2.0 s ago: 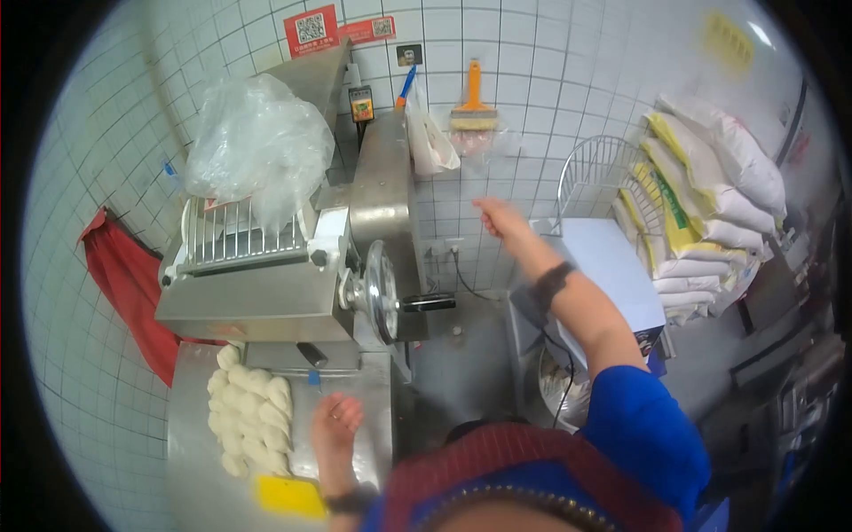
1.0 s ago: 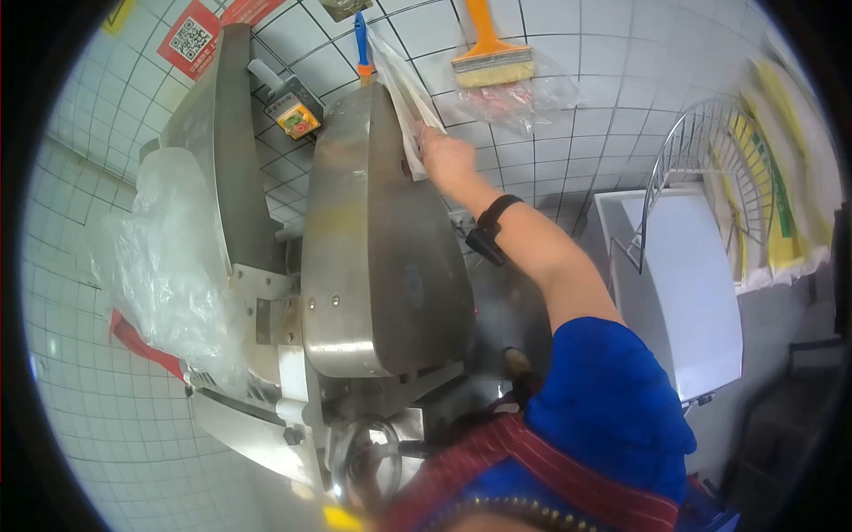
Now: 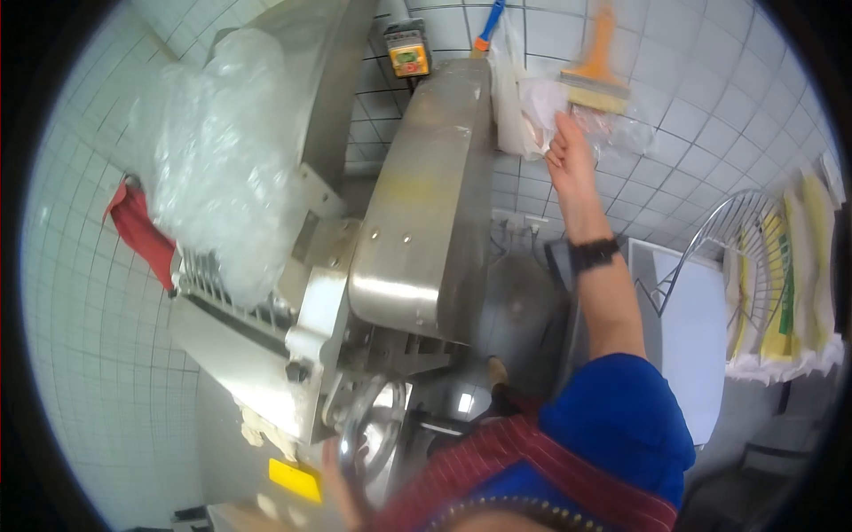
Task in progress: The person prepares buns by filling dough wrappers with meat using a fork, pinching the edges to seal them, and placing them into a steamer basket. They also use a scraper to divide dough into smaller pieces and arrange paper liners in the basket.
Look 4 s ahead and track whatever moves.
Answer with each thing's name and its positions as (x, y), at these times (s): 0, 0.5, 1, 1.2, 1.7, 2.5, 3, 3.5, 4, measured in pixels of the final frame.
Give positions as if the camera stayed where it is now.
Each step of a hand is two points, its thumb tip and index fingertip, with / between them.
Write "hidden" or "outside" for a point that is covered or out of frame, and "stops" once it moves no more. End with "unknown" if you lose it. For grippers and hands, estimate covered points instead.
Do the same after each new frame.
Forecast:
white paper liner: (543, 102) outside outside outside outside outside outside stops
left hand: (346, 443)/(349, 435) outside outside outside outside outside outside outside outside
right hand: (560, 119)/(557, 116) outside outside outside outside outside outside outside outside

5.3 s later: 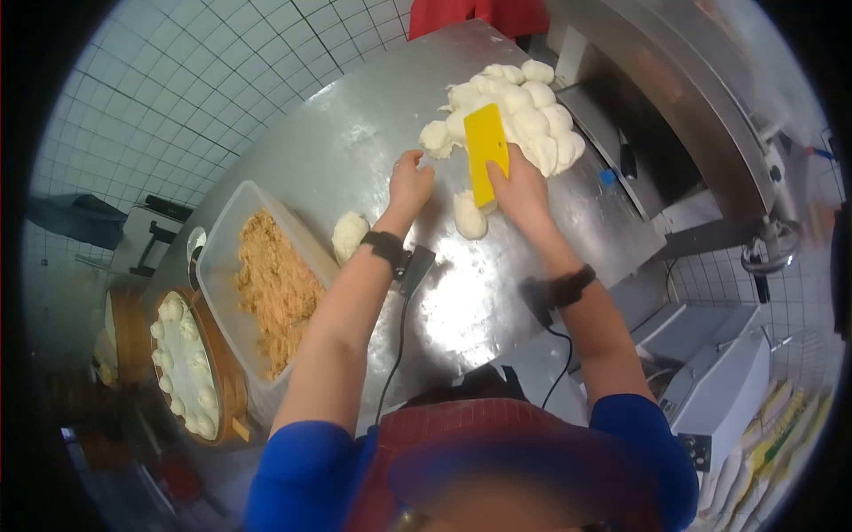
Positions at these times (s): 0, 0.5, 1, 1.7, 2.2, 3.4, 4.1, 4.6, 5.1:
yellow dough scraper: (486, 152) (443, 108) (454, 133) (440, 130) (472, 262) (466, 285) stops
dough piece for a bun: (437, 137) (440, 127) (436, 143) (426, 155) (424, 281) (366, 388) (381, 379) (319, 434) (227, 418)
left hand: (426, 167)/(419, 153) (441, 135)/(431, 116) (432, 151)/(423, 142) (420, 160)/(415, 151) (413, 265)/(421, 255) (348, 376)/(357, 375) (363, 359)/(371, 360) (289, 422)/(308, 406) (217, 412)/(222, 395)
right hand: (490, 166)/(499, 154) (455, 130)/(461, 126) (464, 139)/(462, 136) (448, 138)/(448, 138) (485, 274)/(486, 266) (379, 388)/(358, 371) (379, 370)/(376, 358) (298, 430)/(285, 422) (292, 319)/(294, 318)

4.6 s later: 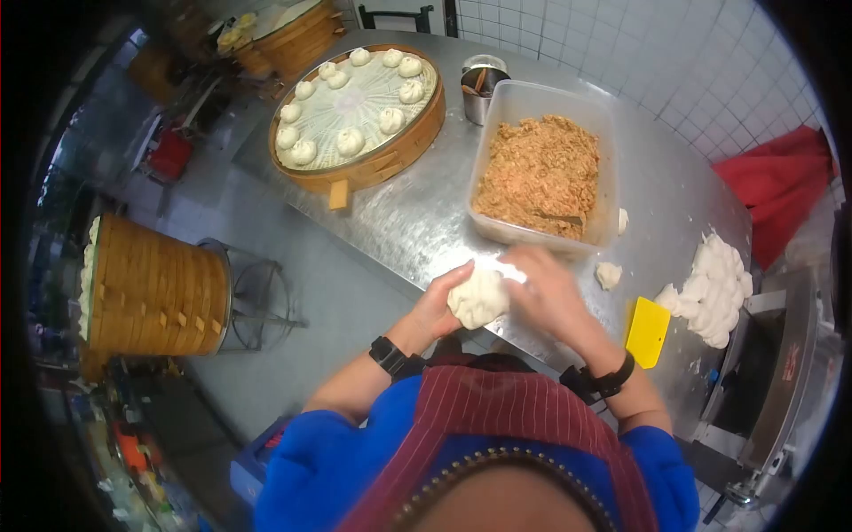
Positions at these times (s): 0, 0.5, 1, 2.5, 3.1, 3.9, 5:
dough piece for a bun: (478, 297) (415, 184) (467, 156) (508, 162) (515, 174) (515, 200) (510, 197)
metal fork: (559, 217) (549, 210) hidden (547, 173) (560, 186) hidden hidden
left hand: (468, 259)/(496, 269) (414, 167)/(431, 164) (468, 148)/(479, 141) (520, 154)/(516, 143) (514, 157)/(529, 156) (529, 192)/(540, 183) (511, 181)/(524, 182)
right hand: (511, 281)/(510, 263) (564, 214)/(563, 214) (536, 211)/(538, 213) (573, 211)/(573, 206) (552, 193)/(556, 182) (545, 193)/(544, 186) (530, 192)/(530, 186)

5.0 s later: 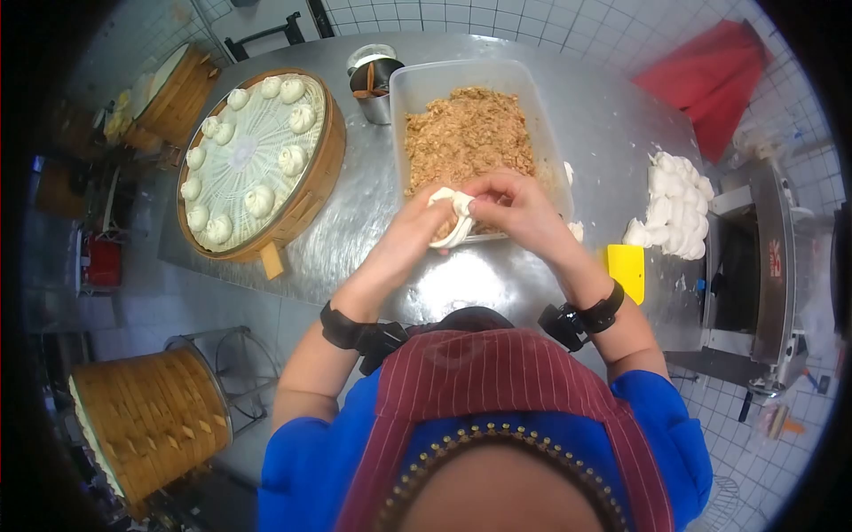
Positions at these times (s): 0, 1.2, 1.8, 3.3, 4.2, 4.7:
dough piece for a bun: (451, 217) (449, 222) (431, 243) (261, 242) (197, 196) (220, 193)
left hand: (446, 200)/(459, 191) (451, 215)/(460, 194) (416, 162)/(450, 199) (240, 179)/(297, 214) (186, 179)/(217, 171) (195, 171)/(228, 169)
right hand: (471, 205)/(469, 196) (462, 210)/(458, 192) (447, 237)/(446, 221) (272, 246)/(262, 245) (186, 193)/(175, 182) (181, 178)/(177, 158)

